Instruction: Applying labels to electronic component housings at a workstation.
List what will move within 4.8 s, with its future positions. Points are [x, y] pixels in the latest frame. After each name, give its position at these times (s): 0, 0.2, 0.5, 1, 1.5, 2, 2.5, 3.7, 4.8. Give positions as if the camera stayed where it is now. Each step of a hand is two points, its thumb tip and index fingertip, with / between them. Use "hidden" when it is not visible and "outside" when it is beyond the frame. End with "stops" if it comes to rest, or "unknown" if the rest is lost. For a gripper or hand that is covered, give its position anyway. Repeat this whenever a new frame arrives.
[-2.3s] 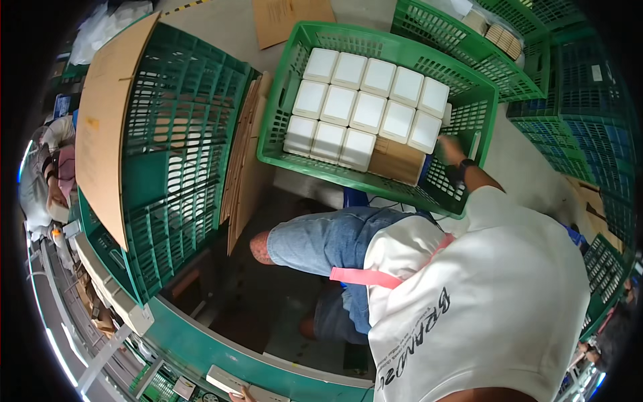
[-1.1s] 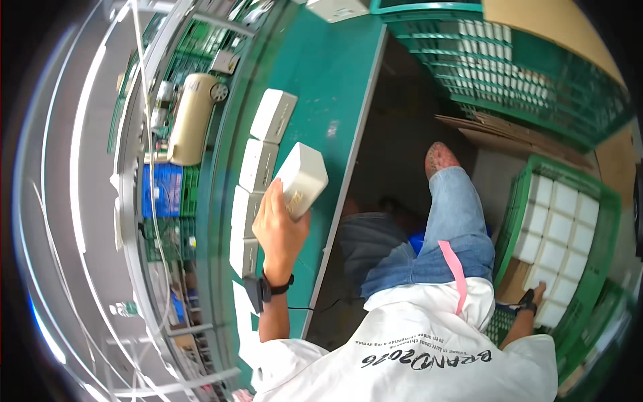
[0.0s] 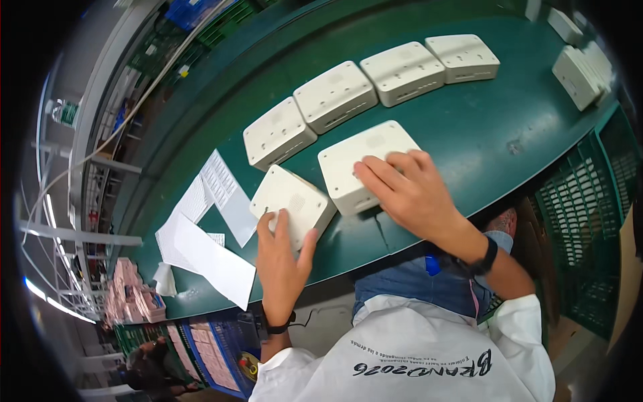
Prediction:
white plastic housing: [291, 206] [285, 201] [284, 183] hidden hidden hidden hidden [281, 183] [281, 183]
white plastic housing: [370, 166] [348, 144] [349, 139] hidden hidden hidden hidden [349, 139] [349, 139]
white plastic housing: hidden hidden hidden [447, 378] [439, 374] [508, 349] [478, 199] [458, 176] [443, 106]
white plastic housing: [470, 370] [470, 370] [470, 370] [470, 370] [470, 370] [470, 370] [455, 368] [516, 104] [495, 90]
left hand: [305, 232]/[282, 210] [314, 242]/[295, 214] [316, 206]/[303, 174] [328, 150]/[320, 116] [505, 268]/[519, 260] [494, 348]/[502, 326] [441, 219]/[447, 171] [459, 231]/[456, 190] [456, 115]/[457, 76]
right hand: [383, 194]/[364, 167] [368, 166]/[348, 147] [384, 190]/[374, 174] [442, 369]/[435, 368] [440, 376]/[429, 371] [469, 361]/[470, 354] [457, 373]/[455, 370] [525, 131]/[530, 98] [535, 223]/[543, 216]

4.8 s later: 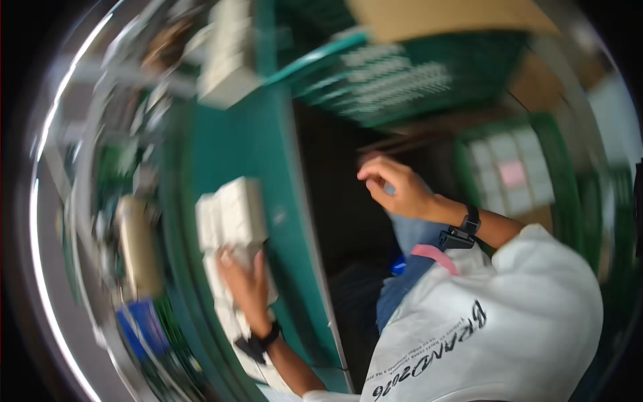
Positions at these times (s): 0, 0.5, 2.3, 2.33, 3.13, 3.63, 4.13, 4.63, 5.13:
white plastic housing: [518, 200] [518, 200] [431, 273] [420, 286] [330, 357] [327, 363] hidden hidden hidden
white plastic housing: [493, 208] [493, 208] hidden hidden [298, 325] [301, 329] hidden hidden hidden
white plastic housing: [541, 191] [541, 191] [541, 191] [541, 191] [541, 191] [541, 191] [541, 191] [538, 197] [519, 198]
left hand: [257, 252]/[227, 243] [233, 201]/[209, 194] [386, 323]/[345, 285] [383, 342]/[338, 306] [341, 387]/[327, 386] [339, 385]/[316, 388] [299, 291]/[271, 286] [235, 218]/[207, 220] [480, 208]/[466, 187]
right hand: [368, 183]/[361, 171] [514, 226]/[507, 238] [451, 284]/[429, 243] [437, 297]/[411, 259] [313, 357]/[304, 362] [320, 320]/[296, 315] [416, 226]/[414, 218] [540, 196]/[534, 206] [524, 204]/[515, 199]

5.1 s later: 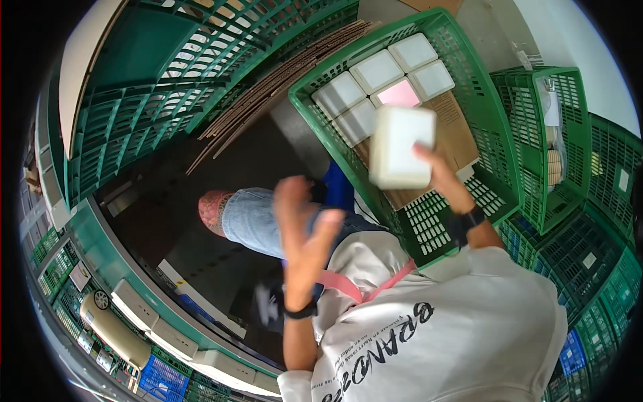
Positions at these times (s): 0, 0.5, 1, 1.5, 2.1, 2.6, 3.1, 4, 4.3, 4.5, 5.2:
white plastic housing: [403, 148] [167, 363] [176, 363] [175, 363] [197, 344] [183, 349] [188, 346] [190, 336] stops
white plastic housing: [358, 122] [379, 107] [385, 106] [188, 226] [137, 340] [145, 379] [145, 379] [145, 379] [145, 379] [145, 379] [148, 360]
white plastic housing: [134, 305] [134, 305] [134, 305] [134, 305] [134, 305] [134, 305] [134, 305] [134, 305] [133, 292] [135, 297] [136, 324]
white plastic housing: [172, 340] [172, 340] [172, 340] [172, 340] [172, 340] [172, 340] [172, 340] [172, 340] [161, 331] [162, 339] [167, 345]
left hand: [320, 216]/[295, 189] [218, 333]/[188, 334] [215, 325]/[184, 335] [203, 324]/[177, 331] [236, 331]/[201, 336] [189, 316]/[171, 326] [212, 332]/[192, 330] [192, 342]/[181, 341] [180, 335]/[173, 334] [182, 339]/[174, 336] [264, 359]/[240, 365]
right hand: [416, 146]/[406, 136] [370, 117]/[371, 107] [385, 100]/[384, 106] [234, 191]/[209, 145] [157, 279]/[147, 303] [176, 313]/[168, 318] [184, 318]/[176, 321] [164, 313]/[157, 319] [123, 287]/[119, 266] [125, 291]/[118, 269] [110, 268]/[104, 252]

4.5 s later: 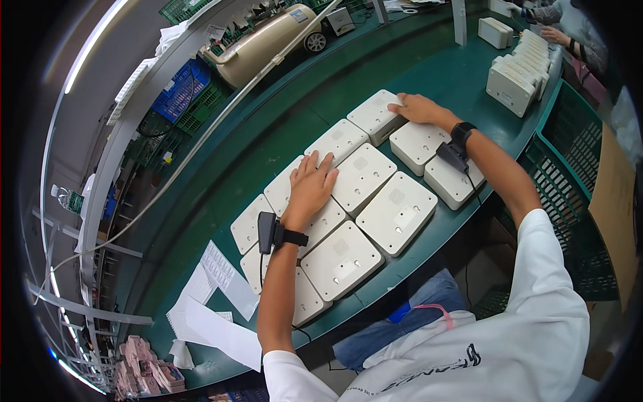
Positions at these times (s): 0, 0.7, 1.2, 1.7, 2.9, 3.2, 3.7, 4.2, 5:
white plastic housing: [306, 300] [281, 302] [292, 298] [288, 301] [301, 296] [288, 302] [281, 300] stops
white plastic housing: [454, 177] [464, 166] [452, 156] [441, 166] [451, 158] [435, 167] [437, 165] [431, 171] [431, 171]
left hand: [339, 175]/[331, 157] [355, 303]/[340, 272] [305, 317]/[267, 303] [298, 313]/[260, 296] [276, 312]/[255, 300] [313, 321]/[269, 312] [339, 301]/[303, 285] [266, 343]/[243, 341] [239, 356]/[247, 354]
right hand: [391, 106]/[402, 101] [464, 127]/[461, 115] [463, 147]/[464, 135] [434, 141]/[443, 119] [461, 115]/[449, 119] [443, 131]/[440, 125] [443, 130]/[441, 122] [463, 116]/[458, 104] [371, 289]/[364, 292]

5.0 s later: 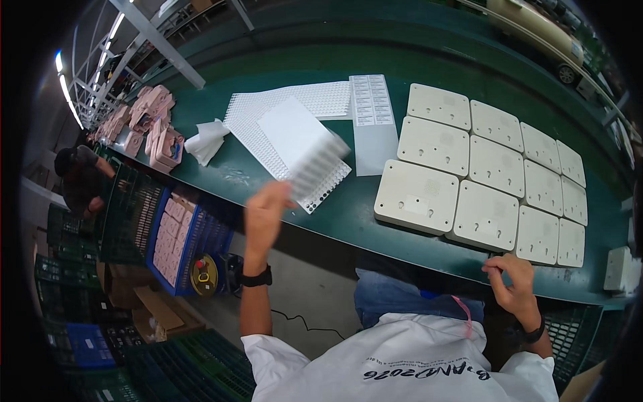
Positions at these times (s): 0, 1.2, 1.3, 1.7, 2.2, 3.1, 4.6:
printed label sheet: [374, 124] [374, 124] [374, 124] [374, 124] [374, 124] hidden [406, 142]
long blank white sheet: [301, 146] [315, 163] stops
dotted sticker backing sheet: [311, 100] [311, 100] [311, 100] [311, 100] [311, 100] [244, 98] [259, 101]
curled white backing papers: [206, 142] [206, 142] [206, 142] [206, 142] [205, 126] [203, 125] [201, 135]
left hand: [298, 195]/[303, 200] [370, 111]/[345, 101] [320, 106]/[295, 95] [208, 180]/[199, 181] [216, 128]/[205, 123] [213, 135]/[207, 136] [348, 249]/[279, 195]
right hand: [493, 267]/[490, 264] [468, 283]/[465, 280] [473, 282]/[470, 280] [481, 268]/[478, 266] [325, 161]/[311, 158] [203, 84]/[208, 76] [411, 135]/[404, 82]

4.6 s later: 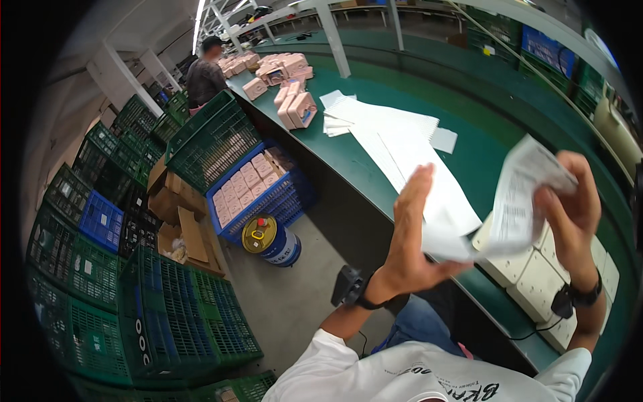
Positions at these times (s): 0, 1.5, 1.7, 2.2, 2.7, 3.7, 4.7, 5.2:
printed label sheet: [514, 204] [432, 296] [398, 267] [399, 263] [395, 257] [395, 262] [407, 248] [404, 248]
left hand: [466, 255]/[441, 192] [430, 280]/[439, 267] [403, 256]/[400, 231] [396, 239]/[395, 217] [403, 247]/[402, 222] [391, 229]/[397, 220] [403, 220]/[411, 211] [400, 216]/[408, 207]
right hand: [540, 193]/[548, 160] [505, 319]/[513, 313] [505, 260]/[511, 256] [499, 258]/[509, 246] unknown

